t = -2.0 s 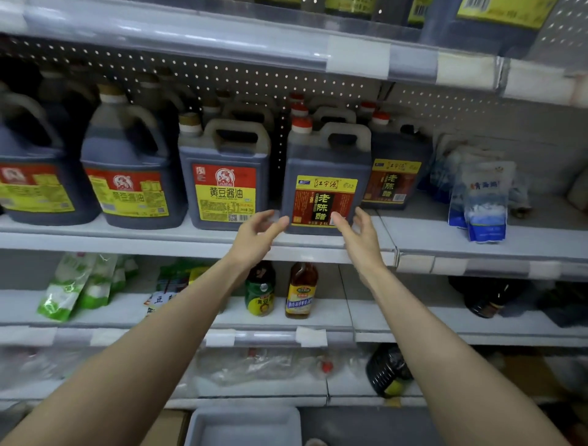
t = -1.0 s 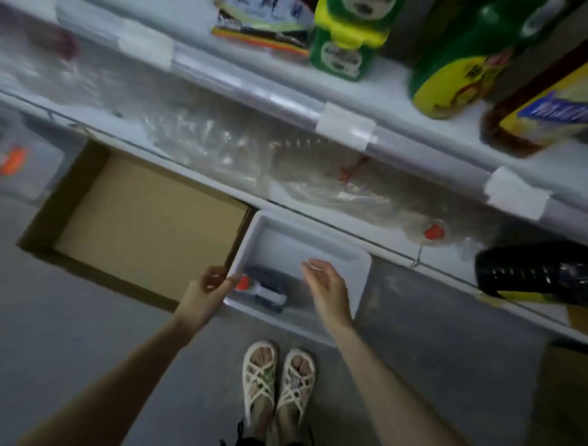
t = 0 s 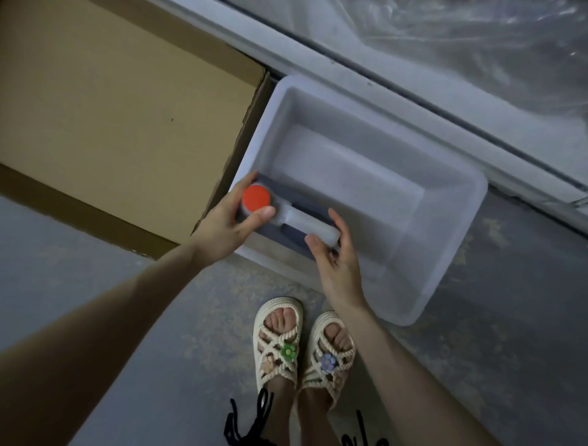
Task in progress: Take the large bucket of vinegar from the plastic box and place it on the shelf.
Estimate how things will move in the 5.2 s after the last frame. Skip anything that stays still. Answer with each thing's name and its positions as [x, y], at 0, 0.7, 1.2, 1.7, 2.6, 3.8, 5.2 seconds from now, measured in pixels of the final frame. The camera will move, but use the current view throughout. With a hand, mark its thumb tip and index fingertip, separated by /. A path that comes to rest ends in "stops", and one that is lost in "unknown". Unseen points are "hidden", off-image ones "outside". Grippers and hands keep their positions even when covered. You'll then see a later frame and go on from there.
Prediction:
large vinegar jug with red cap: [292, 221] [305, 194] [461, 220] hidden hidden hidden hidden
left hand: [273, 206]/[261, 169] [299, 142]/[289, 141] [407, 15]/[358, 38] unknown
right hand: [303, 229]/[328, 205] [341, 162]/[344, 163] [582, 41]/[522, 86] unknown

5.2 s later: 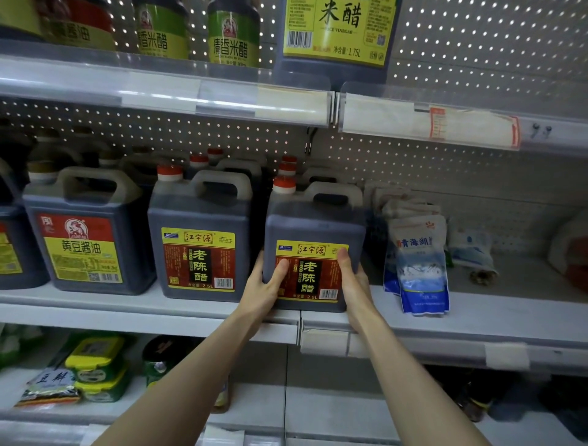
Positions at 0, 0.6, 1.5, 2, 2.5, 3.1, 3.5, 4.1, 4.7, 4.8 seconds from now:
large vinegar jug with red cap: [312, 250] [314, 250] [310, 250] [311, 250] [311, 253] [342, 260] stops
left hand: [288, 259]/[280, 246] [285, 257]/[279, 243] [285, 257]/[280, 244] [285, 258]/[280, 245] [285, 248]/[273, 246] outside unknown
right hand: [339, 248]/[335, 249] [339, 247]/[336, 250] [338, 246]/[337, 248] [339, 248]/[337, 249] [337, 245]/[344, 242] [85, 148]/[164, 121] unknown

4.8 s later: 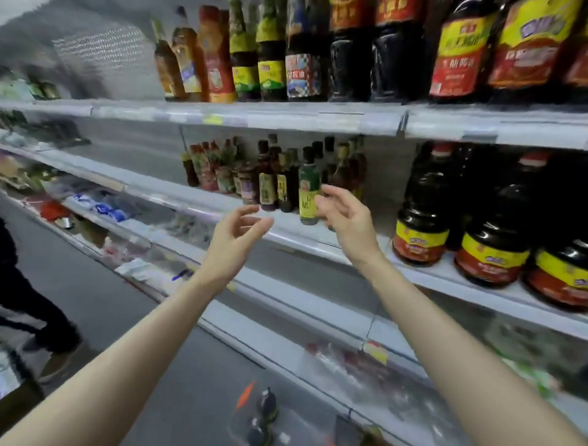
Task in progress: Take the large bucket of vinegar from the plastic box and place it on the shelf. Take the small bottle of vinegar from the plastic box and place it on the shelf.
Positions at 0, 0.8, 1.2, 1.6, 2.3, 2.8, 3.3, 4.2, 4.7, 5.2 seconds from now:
small vinegar bottle with green-yellow label: [267, 405] [267, 405] [267, 405] [267, 405] [270, 404] [289, 335] [346, 225] hidden hidden hidden
left hand: [272, 216]/[264, 206] [250, 338]/[250, 337] [246, 383]/[245, 385] [249, 400]/[249, 400] [250, 389]/[250, 390] [264, 331]/[276, 312] [294, 234]/[327, 199] unknown
right hand: [314, 197]/[318, 186] [271, 342]/[274, 341] [261, 389]/[262, 388] [261, 402]/[261, 408] [268, 387]/[267, 397] [280, 301]/[285, 321] [320, 144]/[342, 182] unknown

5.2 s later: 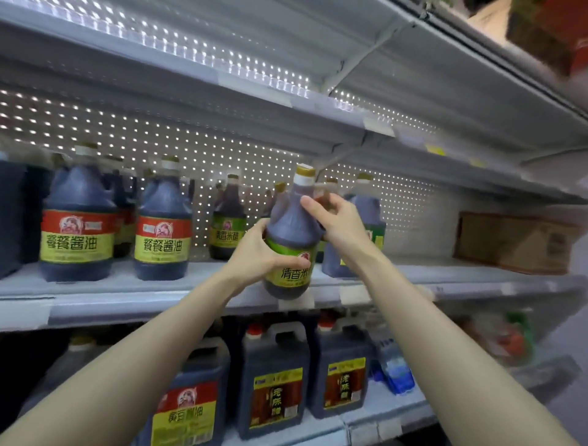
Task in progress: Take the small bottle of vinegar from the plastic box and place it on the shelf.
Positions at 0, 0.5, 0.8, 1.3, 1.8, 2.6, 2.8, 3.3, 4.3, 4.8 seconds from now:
small vinegar bottle with green-yellow label: [292, 239] [313, 222] [312, 229] [310, 229] [311, 229] [314, 228] [313, 228] [313, 227] [380, 233] [380, 233]
left hand: [308, 264]/[288, 227] [319, 237]/[301, 216] [316, 238]/[297, 221] [301, 223]/[292, 224] [299, 225]/[290, 229] [300, 227]/[294, 226] [298, 228]/[294, 227] [298, 228]/[294, 227] [317, 241]/[285, 220] outside
right hand: [302, 199]/[301, 201] [308, 189]/[308, 190] [308, 191]/[305, 193] [315, 218]/[308, 216] [316, 227]/[305, 224] [314, 226]/[302, 226] [314, 226]/[302, 226] [314, 226]/[303, 225] [325, 227]/[323, 215] [170, 315]/[159, 279]

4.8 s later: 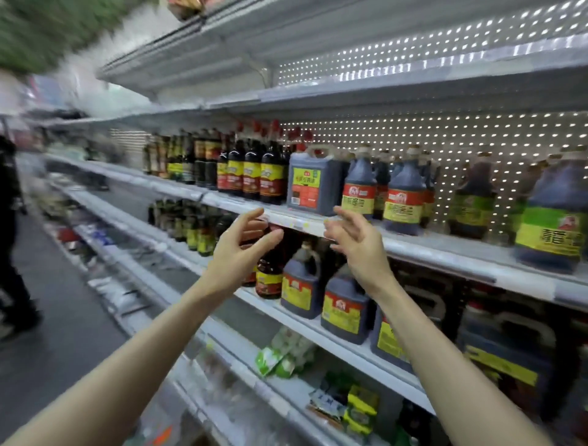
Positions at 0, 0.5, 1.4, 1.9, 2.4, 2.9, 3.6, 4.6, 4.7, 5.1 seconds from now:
small vinegar bottle with green-yellow label: hidden [107, 425] [107, 425] [107, 425] [107, 425] [107, 425] [106, 414] [137, 229] [133, 215] [115, 198]
left hand: [281, 229]/[271, 207] [47, 216]/[48, 196] [59, 226]/[60, 221] [97, 271]/[102, 273] [103, 342]/[105, 342] [98, 385]/[100, 386] [98, 379]/[100, 380] [112, 225]/[130, 211] [107, 212]/[127, 200] [79, 197]/[105, 183]
right hand: [326, 219]/[330, 206] [112, 200]/[120, 188] [86, 224]/[92, 221] [119, 276]/[124, 275] [115, 347]/[118, 350] [103, 402]/[103, 406] [110, 390]/[102, 398] [128, 192]/[123, 207] [120, 175]/[119, 192] [85, 153]/[104, 171]

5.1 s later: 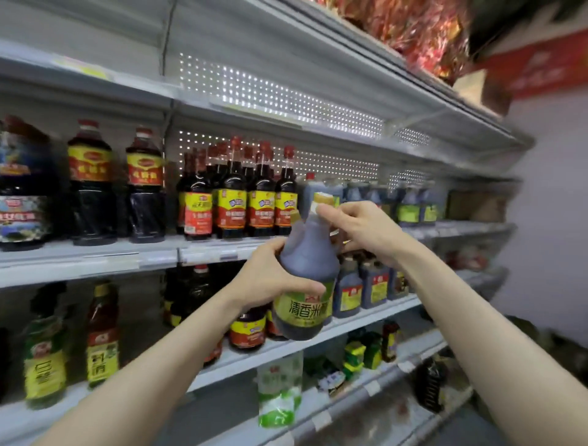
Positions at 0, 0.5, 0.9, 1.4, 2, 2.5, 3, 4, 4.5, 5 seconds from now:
small vinegar bottle with green-yellow label: [306, 274] [474, 251] [489, 246] [465, 214] [435, 201] [417, 204] [402, 207] stops
left hand: [322, 292]/[309, 252] [487, 262]/[475, 234] [504, 255]/[487, 234] [475, 221]/[459, 206] [441, 208]/[429, 194] [429, 207]/[412, 195] [416, 204]/[403, 199] [408, 205]/[403, 201] stops
right hand: [314, 204]/[328, 230] [492, 198]/[501, 210] [502, 206]/[511, 215] [475, 186]/[478, 192] [445, 182]/[448, 186] [425, 182]/[426, 186] [409, 184]/[403, 185] [412, 202]/[402, 200] stops

